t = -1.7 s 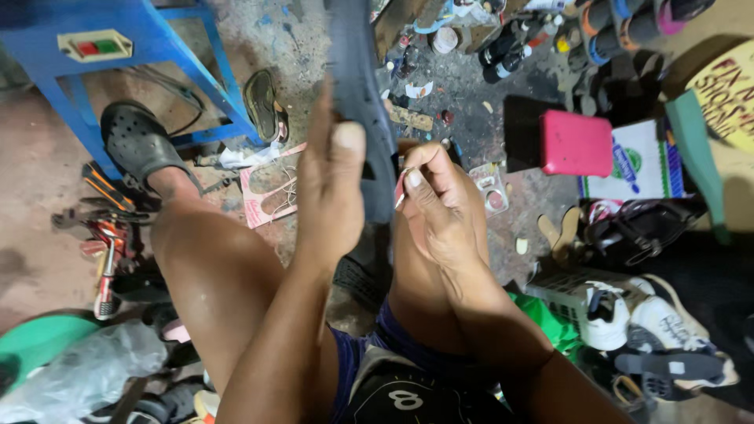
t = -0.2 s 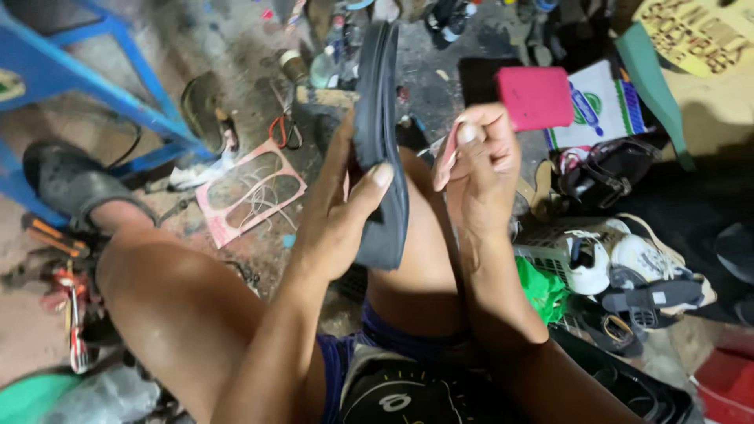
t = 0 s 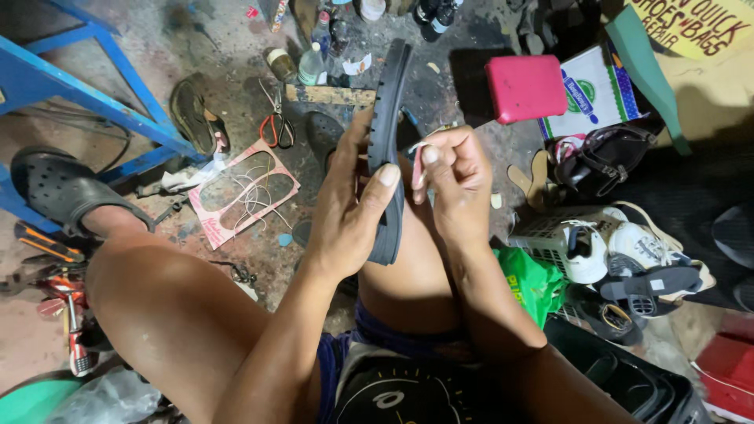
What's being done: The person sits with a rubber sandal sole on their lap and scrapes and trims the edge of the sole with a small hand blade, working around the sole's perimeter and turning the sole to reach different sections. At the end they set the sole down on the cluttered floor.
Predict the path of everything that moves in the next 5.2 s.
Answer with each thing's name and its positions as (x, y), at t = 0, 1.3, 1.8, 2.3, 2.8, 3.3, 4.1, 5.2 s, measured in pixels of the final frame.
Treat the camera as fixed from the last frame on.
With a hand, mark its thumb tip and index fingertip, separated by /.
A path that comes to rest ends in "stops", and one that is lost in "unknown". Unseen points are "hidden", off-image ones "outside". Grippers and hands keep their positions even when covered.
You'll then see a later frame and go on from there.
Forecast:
black rubber sandal sole: (385, 153) (401, 142) (392, 138) (380, 135) (386, 136) (393, 138) (385, 130) (387, 131)
small reddish scraping blade: (419, 160) (492, 53) (407, 129) (463, 78) (401, 108) (407, 119) (443, 151) (483, 72)
left hand: (394, 172)/(367, 110) (405, 163)/(394, 106) (386, 144)/(375, 99) (357, 139)/(365, 93) (386, 145)/(377, 98) (394, 152)/(387, 94) (375, 152)/(365, 97) (384, 148)/(366, 91)
right hand: (431, 148)/(428, 147) (504, 44)/(509, 45) (416, 115)/(424, 120) (480, 57)/(481, 64) (405, 99)/(416, 98) (412, 93)/(425, 98) (456, 139)/(448, 133) (493, 60)/(497, 62)

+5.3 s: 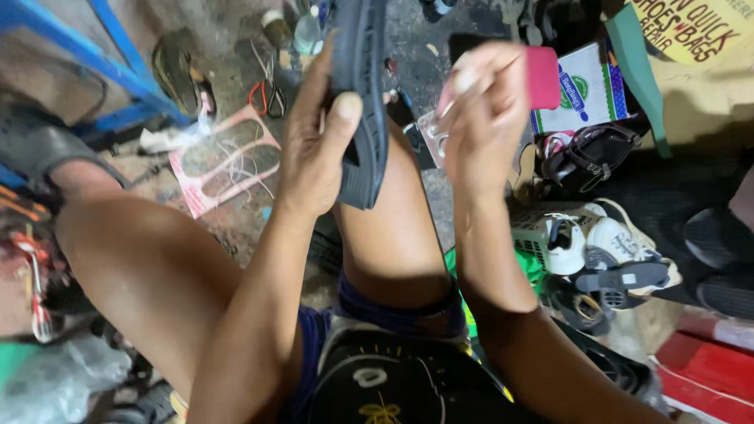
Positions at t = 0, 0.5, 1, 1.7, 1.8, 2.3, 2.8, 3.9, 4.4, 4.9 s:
black rubber sandal sole: (363, 85) (364, 82) (361, 87) (360, 108) (360, 103) (364, 99) (360, 92) (361, 94) (367, 99) (343, 97)
small reddish scraping blade: (449, 92) (379, 117) (380, 144) (377, 124) (390, 84) (389, 117) (429, 58) (415, 154) (388, 99) (429, 163)
left hand: (350, 106)/(337, 46) (359, 101)/(339, 48) (355, 91)/(338, 36) (334, 86)/(351, 68) (339, 84)/(341, 56) (353, 83)/(345, 47) (343, 89)/(339, 43) (338, 90)/(331, 52) (360, 91)/(350, 54) (336, 111)/(339, 72)
right hand: (468, 70)/(470, 70) (391, 105)/(394, 110) (385, 142)/(390, 142) (387, 116)/(389, 119) (405, 63)/(407, 66) (395, 123)/(402, 122) (444, 45)/(453, 44) (432, 140)/(435, 134) (396, 103)/(403, 106) (447, 147)/(448, 146)

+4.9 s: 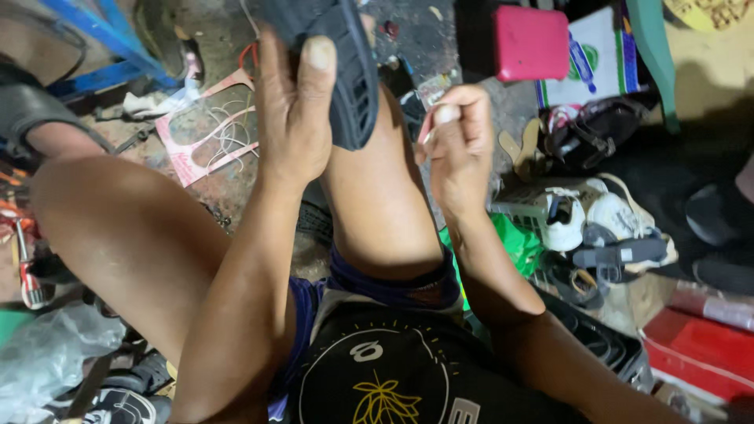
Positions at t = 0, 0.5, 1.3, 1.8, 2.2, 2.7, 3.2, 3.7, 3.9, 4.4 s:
black rubber sandal sole: (330, 41) (372, 53) (309, 94) (349, 146) (329, 167) (371, 195) (380, 195) (305, 143) (315, 130) (334, 55)
small reddish scraping blade: (428, 125) (433, 130) (429, 121) (400, 100) (433, 114) (416, 141) (411, 137) (423, 117) (403, 132) (399, 74)
left hand: (321, 55)/(325, 12) (384, 92)/(356, 10) (389, 135)/(373, 50) (393, 139)/(392, 71) (399, 131)/(411, 78) (394, 149)/(411, 110) (394, 156)/(409, 108) (383, 168)/(382, 119) (399, 179)/(391, 111) (383, 110)/(376, 88)
right hand: (448, 106)/(449, 106) (446, 112)/(444, 110) (434, 110)/(435, 96) (409, 95)/(416, 98) (435, 112)/(437, 105) (420, 117)/(429, 123) (413, 109)/(426, 117) (425, 108)/(426, 99) (406, 125)/(410, 118) (410, 68)/(419, 60)

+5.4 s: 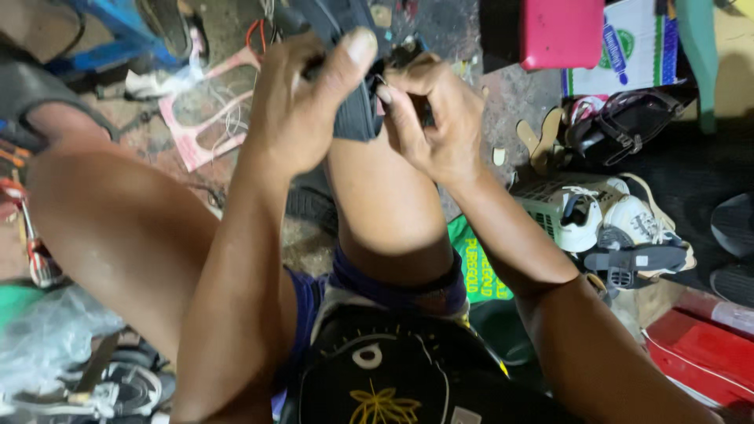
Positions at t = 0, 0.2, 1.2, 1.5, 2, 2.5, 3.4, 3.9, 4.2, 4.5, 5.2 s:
black rubber sandal sole: (348, 41) (363, 59) (353, 31) (346, 32) (348, 37) (306, 146) (355, 181) (290, 132) (350, 192) (329, 154) (362, 207)
small reddish scraping blade: (381, 97) (387, 65) (405, 115) (409, 116) (415, 11) (453, 117) (410, 117) (434, 78) (418, 128) (415, 87) (416, 122)
left hand: (361, 46)/(371, 75) (367, 44)/(350, 80) (373, 59)/(377, 67) (345, 82)/(371, 68) (357, 76)/(342, 87) (417, 139)/(398, 62) (402, 127)/(406, 87) (385, 139)/(384, 86) (397, 125)/(408, 86) (403, 138)/(402, 96) (392, 121)/(398, 83)
right hand: (386, 78)/(397, 75) (395, 60)/(403, 57) (413, 92)/(421, 90) (420, 96)/(423, 96) outside/(426, 11) (467, 89)/(465, 94) (416, 103)/(421, 102) (440, 65)/(449, 65) (418, 109)/(432, 112) (416, 72)/(431, 77) (418, 107)/(429, 110)

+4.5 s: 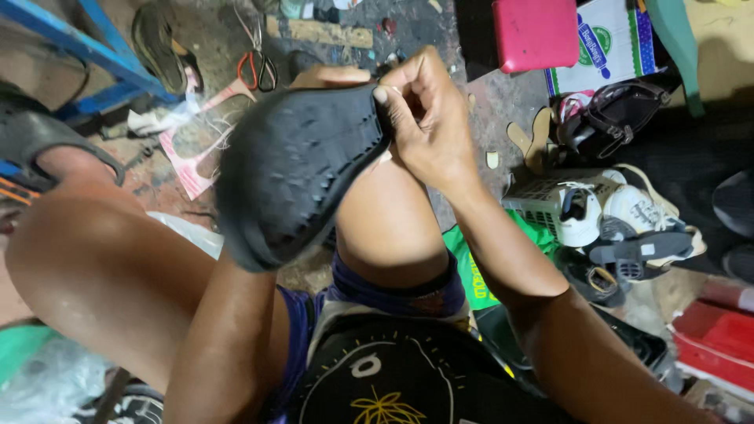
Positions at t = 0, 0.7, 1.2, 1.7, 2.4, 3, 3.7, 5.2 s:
black rubber sandal sole: (304, 165) (344, 214) (347, 211) (315, 201) (246, 153) (339, 214) (358, 216) (372, 219)
small reddish scraping blade: (384, 99) (390, 131) (387, 130) (407, 99) (398, 81) (401, 140) (396, 143) (401, 138)
left hand: (373, 145)/(365, 106) (366, 132)/(364, 95) (372, 143)/(372, 99) (369, 113)/(350, 87) (372, 153)/(363, 96) (374, 129)/(371, 93) (376, 142)/(373, 101) (352, 147)/(378, 89)
right hand: (384, 85)/(397, 88) (391, 118)/(401, 119) (390, 119)/(401, 119) (415, 77)/(422, 82) (411, 44)/(419, 54) (405, 117)/(415, 122) (396, 129)/(409, 127) (398, 137)/(408, 134)

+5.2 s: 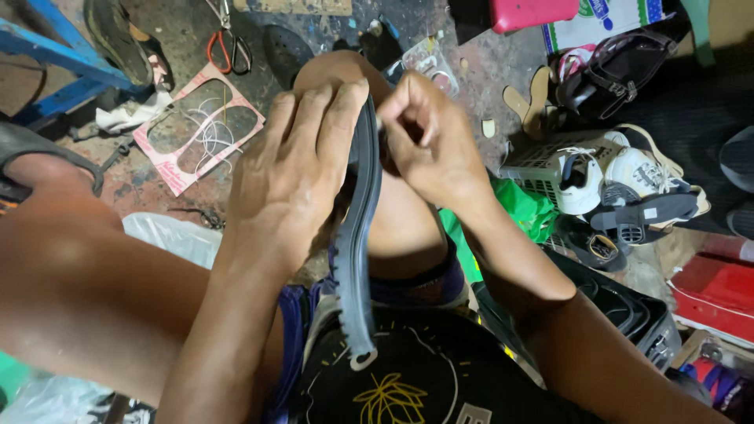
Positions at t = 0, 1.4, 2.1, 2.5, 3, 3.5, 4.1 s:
black rubber sandal sole: (357, 218) (323, 217) (333, 216) (320, 213) (340, 218) (342, 215) (351, 216)
small reddish scraping blade: (383, 124) (403, 72) (372, 128) (394, 63) (371, 133) (394, 76) (366, 111)
left hand: (329, 140)/(350, 75) (339, 153)/(317, 85) (349, 141)/(334, 83) (308, 131)/(321, 76) (328, 135)/(327, 84) (304, 141)/(324, 86) (322, 134)/(333, 84)
right hand: (380, 122)/(390, 119) (409, 47)/(416, 51) (369, 111)/(380, 112) (393, 40)/(404, 37) (374, 118)/(384, 117) (398, 60)/(408, 64) (371, 101)/(374, 105)

